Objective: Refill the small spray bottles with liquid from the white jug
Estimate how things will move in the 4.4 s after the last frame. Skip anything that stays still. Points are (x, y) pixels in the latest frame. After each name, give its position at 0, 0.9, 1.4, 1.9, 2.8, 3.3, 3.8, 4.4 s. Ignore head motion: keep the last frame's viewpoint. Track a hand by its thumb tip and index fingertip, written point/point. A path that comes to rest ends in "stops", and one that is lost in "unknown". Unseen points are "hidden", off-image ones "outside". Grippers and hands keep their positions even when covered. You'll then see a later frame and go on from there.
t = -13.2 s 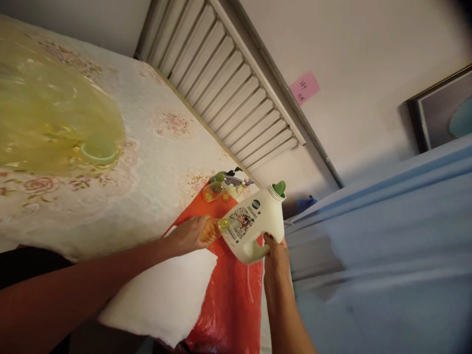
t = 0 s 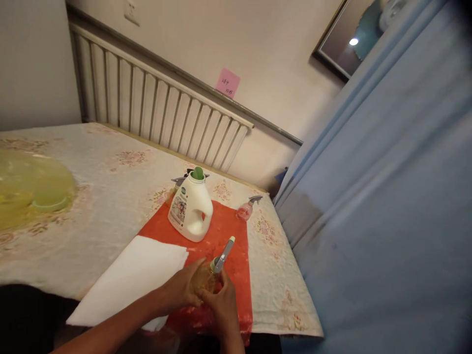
small yellow spray bottle: (204, 278) (229, 214) (231, 208) stops
grey trigger spray head: (223, 256) (241, 198) (239, 195) stops
left hand: (206, 309)/(214, 264) (169, 257)/(170, 255) (163, 264)/(164, 255) (164, 261)/(167, 254) (167, 258)/(170, 252) (167, 254)/(169, 257) stops
right hand: (202, 292)/(208, 267) (228, 210)/(234, 207) (229, 204)/(234, 204) unknown

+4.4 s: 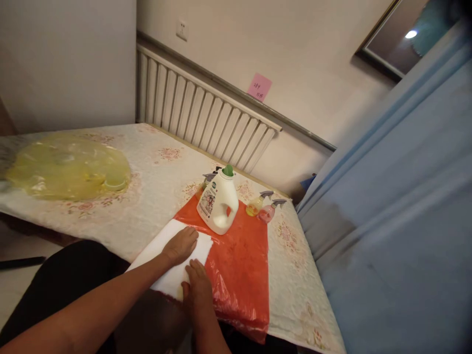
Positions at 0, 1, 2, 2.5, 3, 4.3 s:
right hand: (188, 286)/(185, 265) (189, 286)/(186, 266) (189, 286)/(186, 266) (189, 289)/(184, 268) (189, 290)/(184, 268) (214, 250)/(212, 244)

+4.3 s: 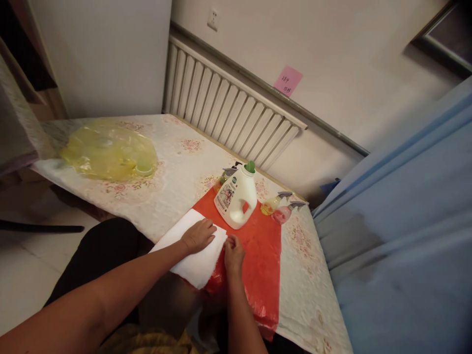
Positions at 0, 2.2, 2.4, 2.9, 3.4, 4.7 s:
left hand: (213, 235)/(213, 234) (214, 231)/(217, 232) (216, 232)/(219, 233) (219, 237)/(221, 237) stops
right hand: (229, 243)/(227, 236) (221, 238)/(220, 245) (222, 239)/(220, 244) (222, 240)/(222, 243) (226, 250)/(225, 254) (218, 261)/(218, 259)

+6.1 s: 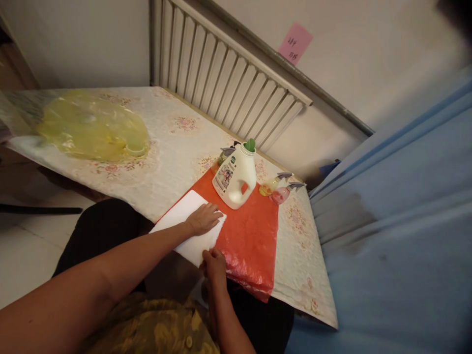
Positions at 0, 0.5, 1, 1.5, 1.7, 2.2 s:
right hand: (204, 250)/(207, 259) (208, 253)/(211, 260) (208, 256)/(209, 262) (229, 240)/(226, 242) (228, 224)/(225, 220) (223, 222)/(222, 217)

